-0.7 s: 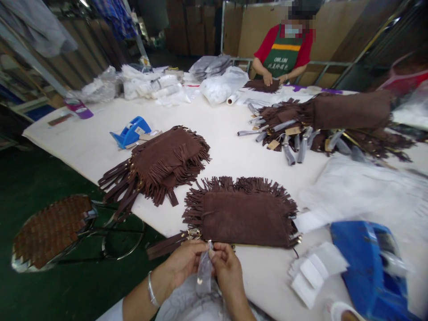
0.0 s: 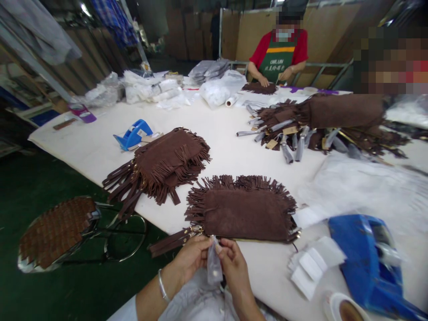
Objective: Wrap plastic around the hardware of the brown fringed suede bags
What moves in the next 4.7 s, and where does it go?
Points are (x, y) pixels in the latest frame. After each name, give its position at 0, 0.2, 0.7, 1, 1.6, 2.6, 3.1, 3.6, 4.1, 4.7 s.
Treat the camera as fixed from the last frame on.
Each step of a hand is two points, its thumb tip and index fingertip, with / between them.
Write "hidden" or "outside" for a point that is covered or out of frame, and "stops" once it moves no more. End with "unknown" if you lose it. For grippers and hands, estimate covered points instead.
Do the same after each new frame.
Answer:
short clear plastic sleeve: (214, 263) (217, 261) (213, 265) (214, 266) (212, 266) hidden hidden (209, 259) (202, 260) (200, 259)
right hand: (218, 247)/(220, 244) (220, 259)/(220, 268) (216, 275)/(212, 277) (215, 276)/(212, 276) (213, 277)/(211, 278) outside/(420, 299) outside unknown

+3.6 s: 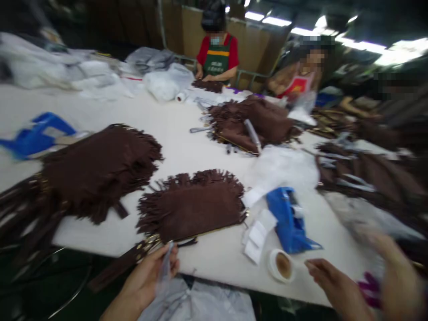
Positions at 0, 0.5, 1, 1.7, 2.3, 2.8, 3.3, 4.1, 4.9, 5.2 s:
short clear plastic sleeve: (165, 269) (155, 275) (152, 275) (157, 278) (164, 273) (161, 279) (160, 278) (165, 281) stops
left hand: (169, 249)/(169, 248) (165, 247)/(168, 247) (164, 248)/(166, 246) (169, 253)/(165, 256) (167, 249)/(167, 259) (170, 253)/(168, 258) (169, 255)/(168, 254) (174, 257)/(170, 263) (173, 260)/(170, 258) (172, 261)/(172, 259)

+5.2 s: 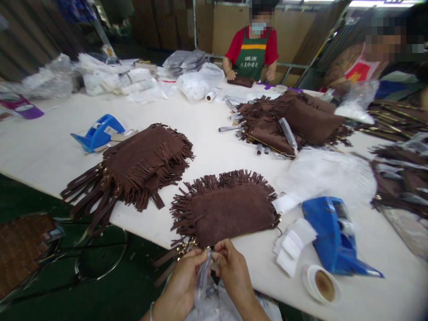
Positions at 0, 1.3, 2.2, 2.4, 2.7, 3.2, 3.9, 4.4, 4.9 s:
brown fringed suede bag: (226, 208) (232, 211) (231, 216) (230, 216) (229, 217) (227, 218) (227, 219) (228, 213) (228, 212)
short clear plastic sleeve: (203, 273) (202, 284) (201, 292) (201, 298) (202, 297) (202, 291) (196, 288) (194, 275) (195, 272)
left hand: (208, 256)/(208, 254) (210, 257)/(206, 259) (206, 265)/(202, 262) (206, 268)/(202, 266) (207, 271)/(205, 267) (201, 272)/(200, 266) (206, 298)/(205, 287) (199, 284)/(202, 282) (200, 287)/(203, 284)
right hand: (217, 255)/(217, 255) (210, 258)/(210, 267) (205, 265)/(202, 267) (204, 269)/(203, 271) (205, 269)/(203, 272) (203, 265)/(203, 272) (224, 250)/(216, 232) (222, 237)/(216, 222) (223, 235)/(217, 221)

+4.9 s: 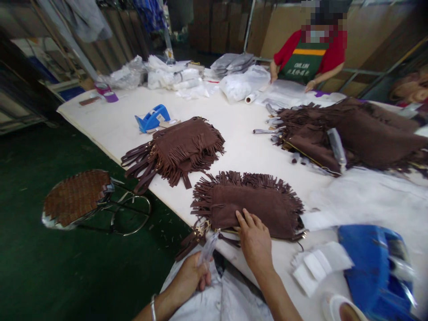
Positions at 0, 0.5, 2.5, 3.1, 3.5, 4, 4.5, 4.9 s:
brown fringed suede bag: (250, 208) (251, 204) hidden (251, 195) stops
short clear plastic sleeve: (209, 249) (208, 242) hidden (217, 218) stops
long clear plastic sleeve: hidden hidden (322, 231) (337, 249) (318, 260) (265, 255) (225, 252) (209, 253)
left hand: (212, 262)/(214, 262) (191, 236)/(193, 232) unknown
right hand: (241, 227)/(237, 212) (240, 221)/(238, 208) (320, 242)/(317, 246) (359, 253)/(342, 257) (323, 269)/(316, 278) (293, 248)/(283, 248) (242, 241)/(249, 256) (226, 247)/(225, 249)

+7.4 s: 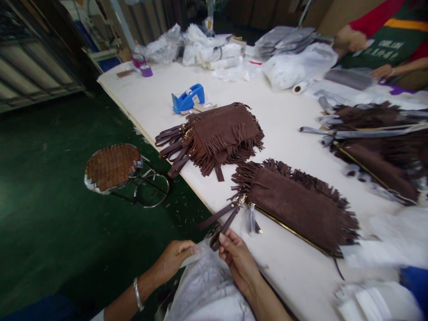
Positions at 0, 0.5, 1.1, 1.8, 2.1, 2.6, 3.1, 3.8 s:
brown fringed suede bag: (296, 206) (297, 206) (301, 205) (304, 206) (306, 206) (313, 204) stops
long clear plastic sleeve: (199, 252) (205, 248) (218, 237) (216, 221) (231, 209) (241, 201) (248, 200) (228, 222)
left hand: (198, 248)/(198, 258) (203, 246)/(206, 253) (222, 238)/(223, 241) (217, 218)/(221, 222) (233, 211)/(236, 212) (243, 202)/(247, 195) (246, 199)/(248, 188) (248, 198)/(242, 198)
right hand: (221, 236)/(221, 237) (221, 231)/(223, 238) (226, 229)/(224, 241) (250, 198)/(247, 200) (249, 196)/(248, 199) (250, 196)/(250, 199) (258, 196)/(251, 195) (259, 200)/(253, 192)

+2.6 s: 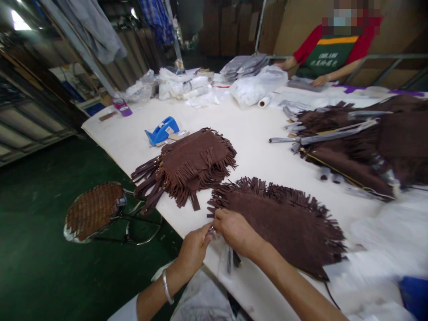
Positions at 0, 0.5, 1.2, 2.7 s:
brown fringed suede bag: (281, 225) (281, 224) (282, 224) (271, 226)
long clear plastic sleeve: (210, 234) (218, 230) (195, 263) (198, 280)
left hand: (212, 235)/(217, 225) (217, 229)/(219, 216) (214, 230)/(213, 228) (217, 246)/(214, 251)
right hand: (216, 228)/(218, 231) (226, 225)/(220, 224) (230, 228)/(222, 221) (221, 254)/(218, 255)

